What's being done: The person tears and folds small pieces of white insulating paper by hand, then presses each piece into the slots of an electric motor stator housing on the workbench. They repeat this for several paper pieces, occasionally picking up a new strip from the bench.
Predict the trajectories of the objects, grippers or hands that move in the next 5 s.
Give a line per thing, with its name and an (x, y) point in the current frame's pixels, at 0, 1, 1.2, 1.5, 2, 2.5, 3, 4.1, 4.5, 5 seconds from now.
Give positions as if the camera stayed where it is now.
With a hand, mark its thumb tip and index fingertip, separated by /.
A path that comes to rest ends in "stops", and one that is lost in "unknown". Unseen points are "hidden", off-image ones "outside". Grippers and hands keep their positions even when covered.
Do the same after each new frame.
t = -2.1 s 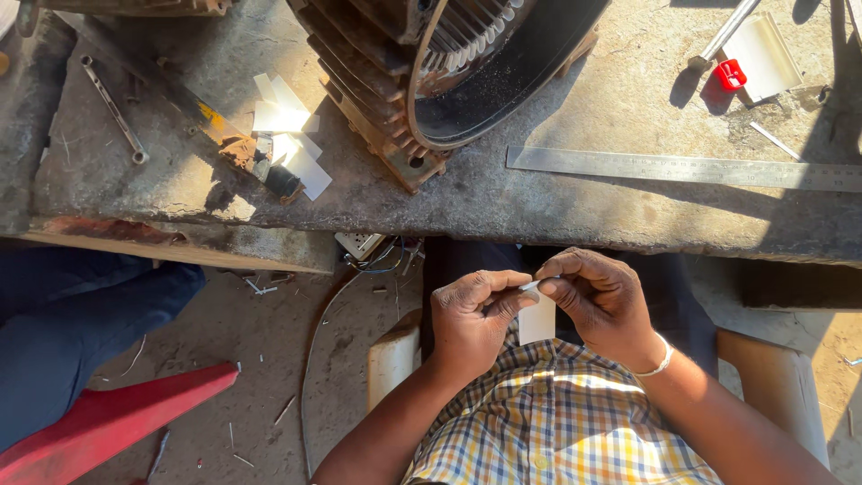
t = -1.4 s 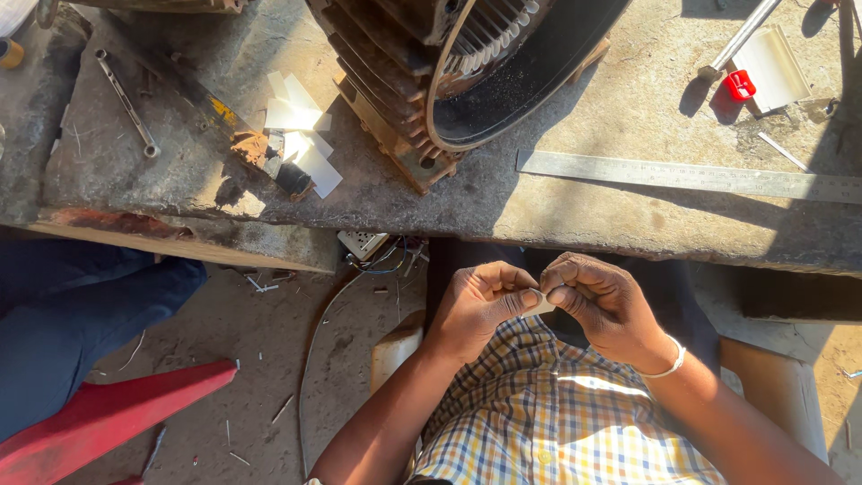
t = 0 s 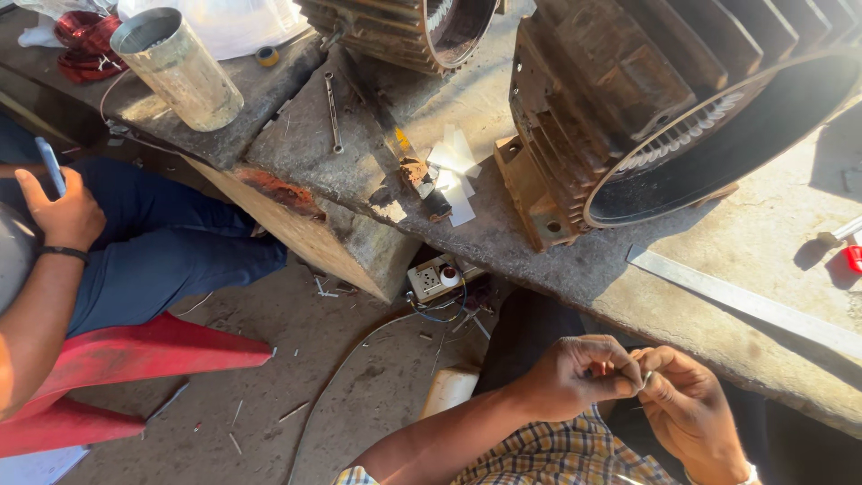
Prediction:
white insulating paper piece: (645, 380) (669, 387) (638, 406) (639, 423) (630, 432) (630, 426) (620, 416) (644, 408) (653, 405) (584, 280)
long steel ruler: (754, 306) (754, 306) (754, 306) (754, 306) (754, 306) (754, 306) (754, 306) (754, 306) (754, 306) (844, 336)
left hand: (629, 389)/(631, 386) (631, 367)/(645, 345) (637, 381)/(643, 367) (644, 388)/(646, 376) (637, 404)/(639, 392) (631, 404)/(633, 394) (626, 400)/(629, 395) (618, 378)/(616, 373) (640, 411)/(631, 399) (617, 330)/(621, 305)
right hand: (654, 382)/(644, 376) (694, 377)/(703, 357) (669, 386)/(671, 370) (662, 401)/(658, 386) (653, 411)/(648, 398) (652, 407)/(649, 399) (649, 411)/(644, 398) (610, 326)/(609, 327) (659, 389)/(659, 388) (645, 271)/(671, 235)

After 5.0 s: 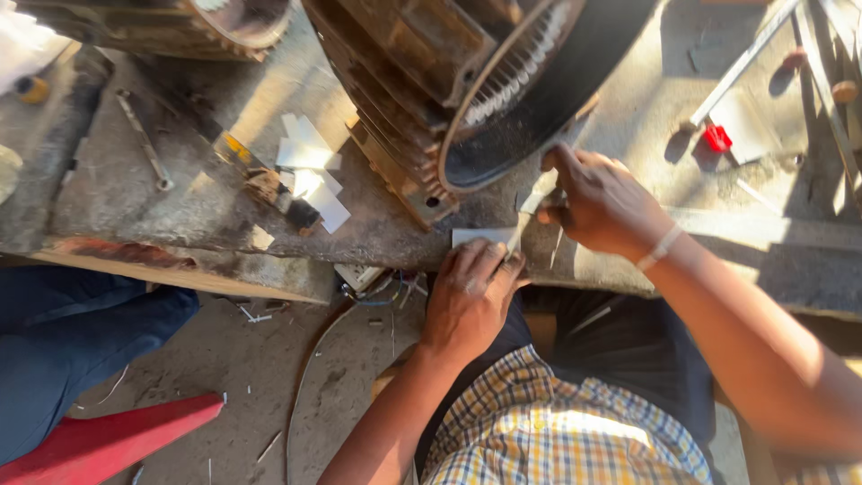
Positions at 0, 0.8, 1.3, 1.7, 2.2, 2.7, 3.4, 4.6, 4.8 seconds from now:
white insulating paper piece: (481, 240) (489, 237) (528, 245) (532, 246) (530, 253) (532, 242) (552, 244) (528, 237) (530, 242)
long steel ruler: (714, 225) (778, 245) (790, 302) (760, 258) (745, 261) (758, 254) (777, 257) (749, 259) (751, 265)
left hand: (526, 280)/(522, 254) (530, 296)/(523, 258) (564, 304)/(563, 259) (546, 293)/(562, 264) (553, 298)/(565, 275) (544, 290)/(554, 259) (559, 289)/(573, 268) (552, 282)/(565, 252) (551, 287)/(564, 256)
right hand: (537, 208)/(550, 165) (565, 241)/(581, 198) (621, 217)/(623, 172) (597, 250)/(588, 232) (580, 252)/(564, 224) (578, 235)/(560, 210) (608, 234)/(596, 216) (580, 253)/(562, 226) (578, 253)/(563, 231)

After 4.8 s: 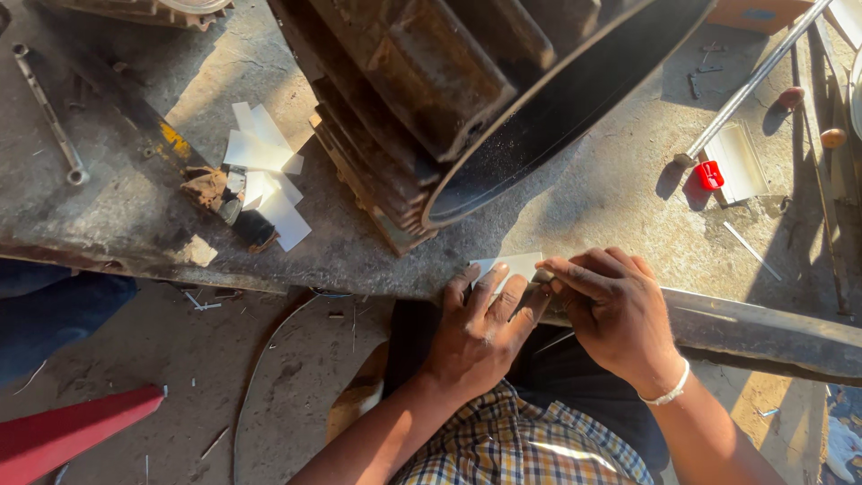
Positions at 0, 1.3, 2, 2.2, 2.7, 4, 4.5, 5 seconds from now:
white insulating paper piece: (508, 269) (488, 308) (519, 342) (504, 330) (589, 229) hidden hidden hidden
long steel ruler: (725, 309) (696, 300) (652, 278) stops
left hand: (526, 320)/(542, 289) (503, 333)/(504, 323) (507, 341)/(500, 328) (495, 352)/(488, 308) (501, 340)/(491, 309) (511, 321)/(512, 301) stops
right hand: (558, 289)/(544, 264) (541, 275)/(529, 241) (523, 330)/(512, 326) (503, 376)/(492, 337) (552, 231)/(601, 202) (638, 102)/(623, 103) (621, 84)/(606, 86) (637, 80)/(636, 79)

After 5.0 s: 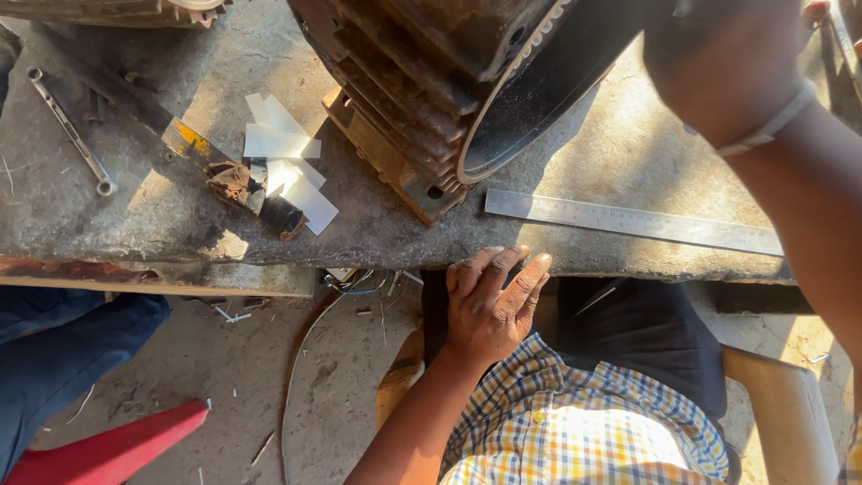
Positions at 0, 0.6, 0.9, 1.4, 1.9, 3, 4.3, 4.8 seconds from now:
white insulating paper piece: (772, 85) (772, 85) (787, 85) (694, 260) (588, 346) (588, 363) (570, 335) (578, 343)
left hand: (543, 277)/(548, 256) (535, 276)/(541, 255) (531, 274)/(537, 253) (573, 317)/(575, 283) (578, 307)/(576, 291) (576, 328)/(576, 317) (561, 324)/(569, 320) (575, 323)/(576, 319)
right hand: (658, 0)/(656, 1) (750, 74)/(787, 44) (753, 71)/(779, 42) (754, 202)/(714, 190) (595, 304)/(590, 297) (587, 326)/(585, 315) (587, 308)/(575, 305) (597, 327)/(594, 328)

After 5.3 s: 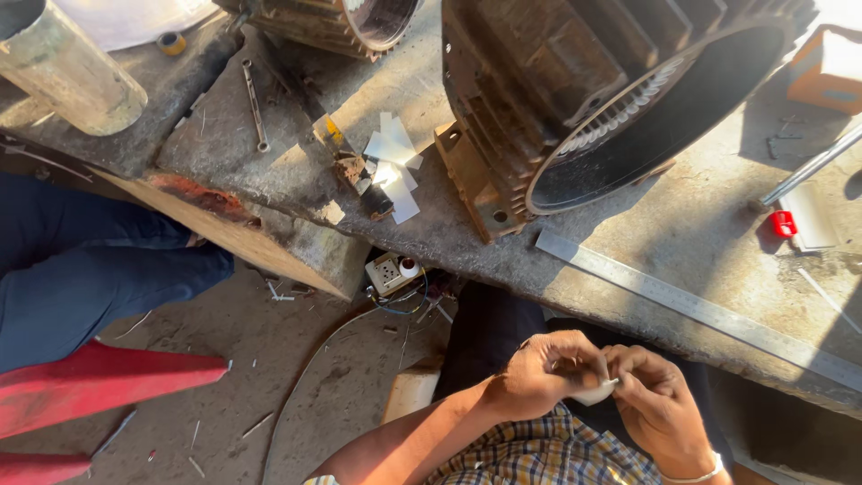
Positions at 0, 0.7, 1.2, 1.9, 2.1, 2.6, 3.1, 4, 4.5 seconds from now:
white insulating paper piece: (594, 391) (588, 369) (610, 392) (591, 406) (590, 406) (589, 403) (593, 395) (583, 399) (587, 407)
left hand: (598, 382)/(601, 379) (578, 352)/(571, 344) (606, 369)/(611, 354) (594, 376)/(597, 366) (595, 378)/(598, 366) (593, 381)/(592, 363) (593, 379)/(592, 368) (588, 388)/(593, 384) (593, 395)/(596, 390)
right hand: (621, 381)/(619, 381) (594, 397)/(585, 366) (631, 373)/(633, 356) (612, 386)/(608, 367) (609, 386)/(602, 368) (607, 382)/(605, 370) (607, 380)/(609, 372) (615, 382)/(604, 379) (614, 410)/(607, 408)

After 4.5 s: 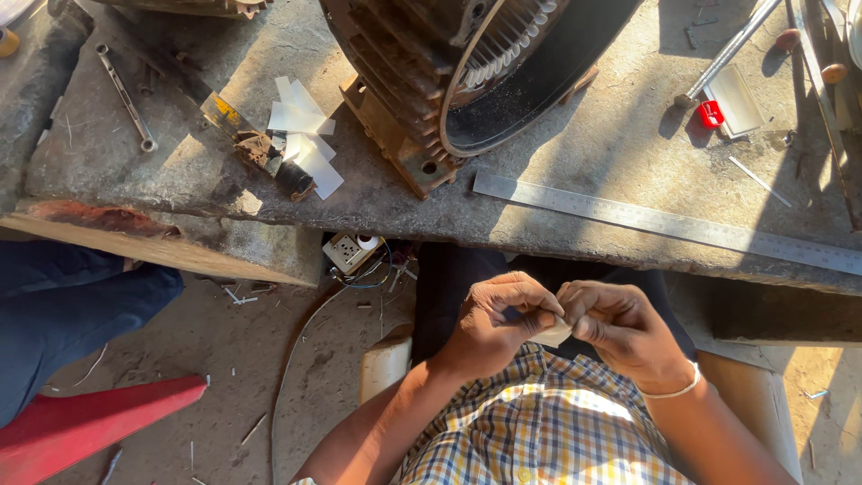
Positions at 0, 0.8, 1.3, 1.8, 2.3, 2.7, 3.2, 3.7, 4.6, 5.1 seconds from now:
white insulating paper piece: (551, 333) (519, 272) (475, 260) (520, 211) (522, 212) (526, 220) (523, 210) (552, 231) (528, 216) (527, 216)
long steel ruler: (673, 224) (673, 224) (765, 287) (833, 237) (749, 226) (735, 209) (737, 215) (768, 226) (734, 232) (740, 219)
left hand: (555, 320)/(557, 314) (513, 274)/(512, 277) (476, 265)/(467, 272) (540, 247)/(554, 228) (543, 258)/(556, 230) (542, 264)/(561, 235) (538, 253)/(538, 219) (555, 272)/(570, 253) (538, 262)/(559, 239) (535, 260)/(552, 228)
right hand: (576, 329)/(570, 329) (512, 241)/(517, 174) (539, 310)/(542, 272) (635, 219)/(637, 194) (575, 225)/(558, 200) (569, 196)/(560, 172) (575, 207)/(558, 185) (618, 209)/(606, 196) (581, 237)/(558, 203) (577, 209)/(559, 186)

